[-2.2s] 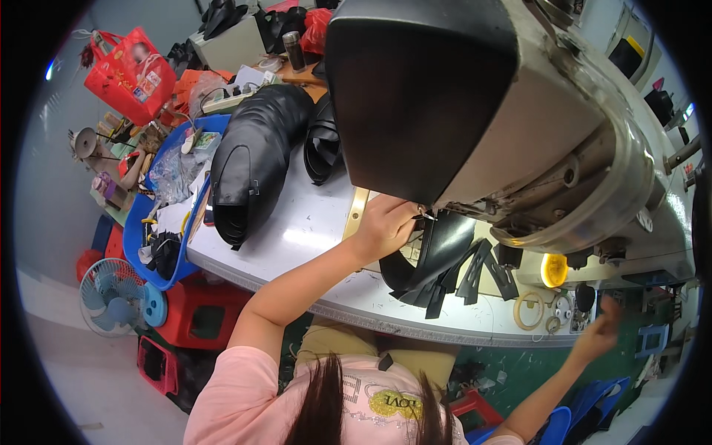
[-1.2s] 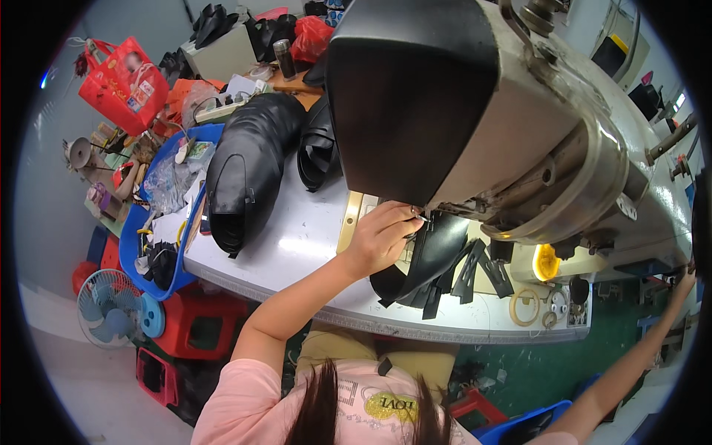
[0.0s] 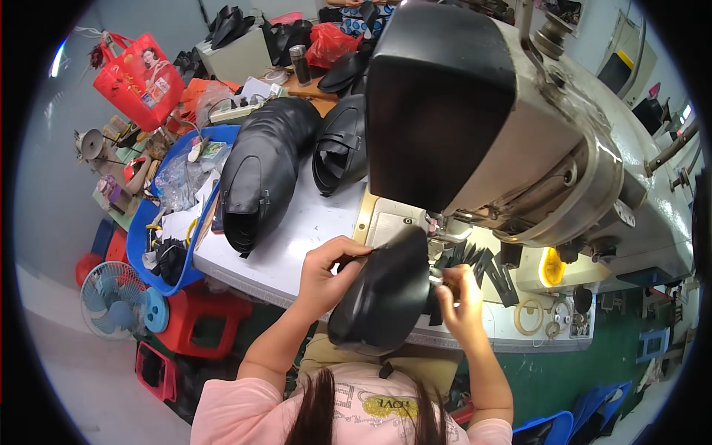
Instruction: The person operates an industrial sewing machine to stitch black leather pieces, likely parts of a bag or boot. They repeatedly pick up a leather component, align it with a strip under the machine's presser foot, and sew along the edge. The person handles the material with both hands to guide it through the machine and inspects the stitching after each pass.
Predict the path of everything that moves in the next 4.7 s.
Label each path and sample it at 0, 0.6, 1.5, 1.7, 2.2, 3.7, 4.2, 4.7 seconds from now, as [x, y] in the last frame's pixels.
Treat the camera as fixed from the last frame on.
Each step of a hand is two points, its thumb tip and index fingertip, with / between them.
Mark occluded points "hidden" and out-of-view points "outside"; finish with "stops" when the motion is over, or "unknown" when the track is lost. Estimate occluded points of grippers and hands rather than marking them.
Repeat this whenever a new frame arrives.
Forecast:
black leather shoe upper: [384, 291] [342, 302] [361, 297] [356, 301] [331, 164] [336, 146] stops
black leather shoe upper: [256, 184] [256, 184] [256, 184] [256, 184] [256, 184] [252, 182] [239, 232] [379, 273]
thread snips: [438, 278] [399, 272] [399, 277] [386, 277] [419, 286] hidden hidden [491, 329]
left hand: [363, 263]/[369, 251] [347, 270]/[348, 260] [350, 256]/[368, 256] [349, 257]/[365, 257] [323, 194]/[340, 164] [228, 209]/[234, 210] [208, 256]/[219, 237] [369, 279]/[372, 290]
right hand: [440, 286]/[446, 274] [398, 279]/[411, 274] [394, 285]/[408, 275] [383, 283]/[397, 276] [412, 289]/[426, 283] [461, 270]/[478, 261] [473, 261]/[480, 254] [471, 321]/[472, 317]

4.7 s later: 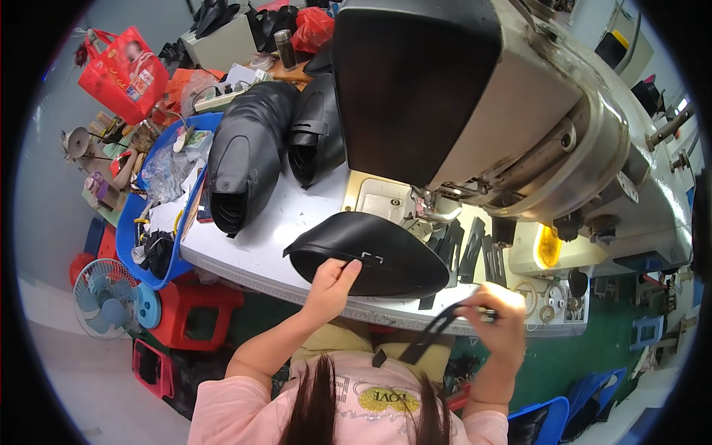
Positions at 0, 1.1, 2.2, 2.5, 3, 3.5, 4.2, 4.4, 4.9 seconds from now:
black leather shoe upper: [367, 256] [379, 265] [406, 270] [412, 266] [398, 254] [399, 251] [401, 239] stops
thread snips: [485, 314] hidden [459, 249] [473, 240] [467, 241] [472, 238] hidden hidden hidden
black slotted leather strap: [432, 332] [352, 312] [367, 267] [383, 234] [381, 216] [382, 210] [380, 200] stops
left hand: [357, 263]/[361, 274] [389, 278]/[394, 266] [400, 244]/[403, 240] [422, 218]/[424, 201] [422, 212]/[427, 185] [423, 207]/[429, 191] [426, 197]/[433, 183] stops
right hand: [464, 306]/[465, 302] [440, 268]/[447, 256] [431, 249]/[435, 243] [451, 232]/[450, 227] [447, 231]/[455, 222] [449, 227]/[450, 228] [682, 265]/[679, 264] [648, 277]/[652, 274] [625, 289]/[630, 281]

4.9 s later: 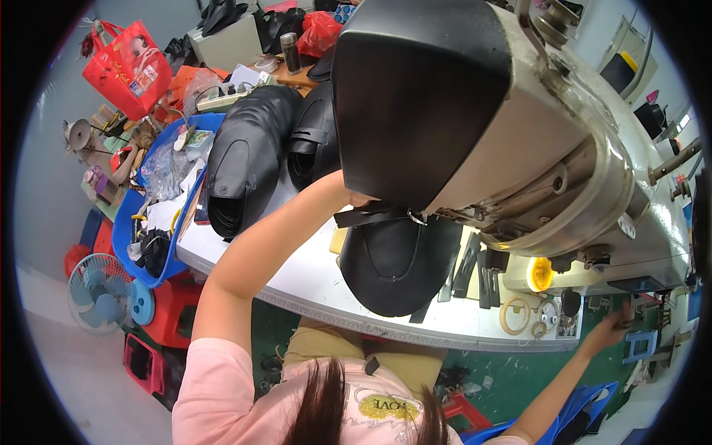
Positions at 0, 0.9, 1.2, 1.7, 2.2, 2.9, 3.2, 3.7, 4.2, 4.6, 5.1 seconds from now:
black leather shoe upper: [315, 129] [315, 129] [315, 129] [316, 126] [351, 271] [338, 278] [341, 277] [356, 279] [336, 277] [339, 275] [360, 285]
black leather shoe upper: [397, 258] [397, 269] [397, 270] [411, 273] [348, 270] [339, 272] [347, 271] [366, 270] [345, 265] [348, 264] [374, 275]
thread snips: hidden hidden hidden hidden [378, 304] [367, 306] [400, 298] [455, 283] [405, 312] [410, 304] hidden
black slotted leather strap: [376, 216] [380, 229] [379, 227] [372, 257] [320, 219] [309, 221] [326, 256] [348, 300] [339, 299] [339, 298] [361, 308]
left hand: [423, 214]/[430, 199] [418, 228]/[425, 214] [412, 223]/[422, 209] [405, 233]/[416, 213] [351, 302]/[340, 299] [343, 304]/[334, 302] [315, 288]/[309, 280] [346, 296]/[359, 291] [332, 291]/[355, 291] [352, 297]/[354, 287] [364, 301]/[367, 297]
right hand: [619, 308]/[624, 300] [675, 286]/[674, 285] [675, 290]/[676, 288] [544, 302]/[536, 290] [379, 314]/[386, 303] [371, 311]/[381, 304] [430, 321]/[435, 289] [431, 274]/[437, 274] [378, 310]/[382, 317] [381, 302]/[398, 290] [389, 312]/[393, 284]

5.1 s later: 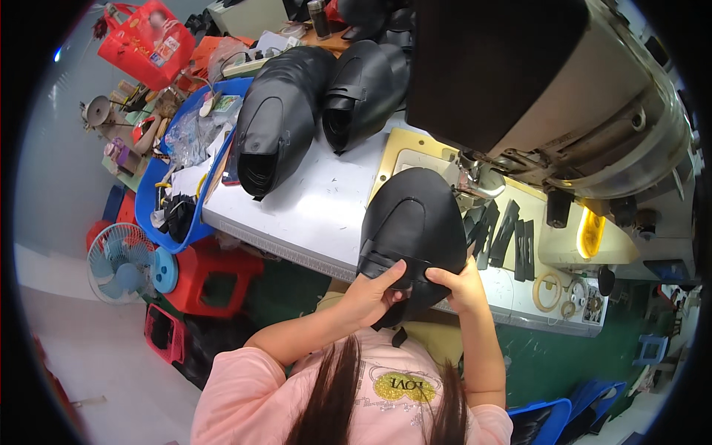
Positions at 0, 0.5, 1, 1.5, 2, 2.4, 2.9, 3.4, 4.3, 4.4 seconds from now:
black leather shoe upper: [413, 236] [425, 239] [427, 248] [425, 253] [422, 251] [421, 235] [462, 223] [467, 218] stops
black leather shoe upper: [413, 236] [425, 239] [427, 248] [425, 253] [424, 251] [422, 235] [461, 224] [465, 220] stops
black slotted leather strap: [398, 270] [412, 270] [415, 273] [411, 284] [417, 286] [414, 267] [448, 190] [452, 188] hidden hidden
left hand: [402, 263]/[405, 259] [401, 291]/[420, 280] [404, 287]/[420, 276] [389, 258]/[387, 226] [367, 262]/[393, 245] [392, 289]/[404, 277] [441, 206]/[452, 201] [446, 191]/[458, 187] [439, 176]/[447, 175] [440, 175]/[448, 174]
right hand: [428, 275]/[431, 246] [434, 277]/[436, 244] [437, 276]/[440, 247] [446, 288]/[447, 245] [462, 289]/[458, 243] [435, 270]/[438, 236] [476, 220]/[479, 218] [488, 216]/[503, 230] unknown

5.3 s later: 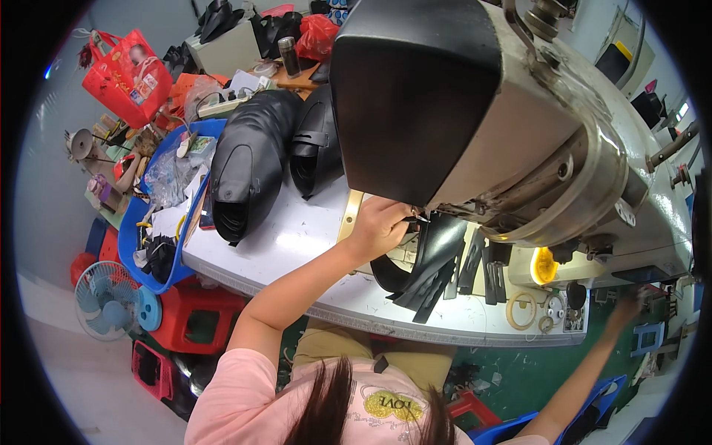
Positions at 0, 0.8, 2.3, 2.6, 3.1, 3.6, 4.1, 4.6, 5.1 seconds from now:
black leather shoe upper: [432, 251] [429, 257] [335, 296] [334, 298] [334, 296] [342, 293] [352, 295] [351, 300] [353, 304]
black leather shoe upper: [432, 251] [429, 257] [335, 296] [334, 298] [334, 296] [342, 293] [352, 295] [351, 300] [353, 304]
thread snips: hidden hidden [385, 268] [395, 265] [374, 262] [381, 267] [405, 266] [393, 273] [396, 275]
black slotted leather strap: hidden hidden [288, 281] [267, 288] [290, 280] [301, 297] [303, 294] [306, 296] [309, 305]
left hand: [399, 214]/[410, 212] [406, 228]/[412, 226] [347, 269]/[355, 248] [348, 269]/[353, 246] [351, 271]/[354, 249] [350, 272]/[361, 253] [360, 267]/[369, 249] [359, 270]/[368, 256] [358, 267]/[372, 260]
right hand: [640, 287]/[643, 282] [606, 298]/[608, 293] [385, 281]/[401, 269] [390, 269]/[404, 268] [370, 269]/[388, 265] [378, 276]/[396, 269] [395, 275]/[411, 269] [389, 281]/[407, 272] [392, 280]/[411, 275]

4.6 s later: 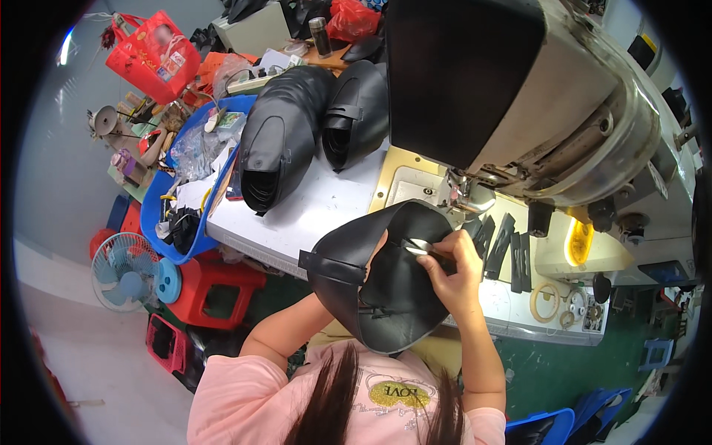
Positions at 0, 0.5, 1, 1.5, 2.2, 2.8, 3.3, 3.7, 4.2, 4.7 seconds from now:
black leather shoe upper: [378, 275] [381, 279] [350, 151] [348, 119] [352, 113] [361, 107] [370, 100] [444, 92] [398, 85] [383, 94]
black leather shoe upper: [378, 275] [381, 279] [350, 151] [348, 119] [352, 113] [361, 107] [370, 100] [444, 92] [398, 85] [383, 94]
thread snips: [424, 248] [428, 250] [449, 258] [456, 271] [460, 285] stops
black slotted leather strap: [333, 267] [336, 277] [341, 204] [347, 148] [351, 137] [360, 133] [377, 119] [446, 109] [397, 97] [391, 99]
nested stack of black strapped shoe uppers: [357, 113] [357, 113] [357, 113] [357, 113] [357, 113] [392, 93] [405, 97] [457, 100] [423, 80] [410, 79]
left hand: [390, 243]/[399, 231] [389, 240]/[403, 235] [334, 171]/[331, 151] [387, 193]/[374, 165] [383, 154]/[353, 136] [388, 153]/[377, 140] [406, 144]/[399, 137] [454, 135]/[452, 134] [421, 117]/[410, 115] [426, 127]/[402, 113]
right hand: [420, 256]/[438, 249] [423, 256]/[442, 252] [437, 261]/[454, 258] [449, 273]/[459, 272] [451, 282]/[459, 282] [450, 282]/[458, 283] [455, 287]/[462, 285] [452, 286]/[461, 285] [450, 287]/[459, 285] [447, 285]/[461, 284]

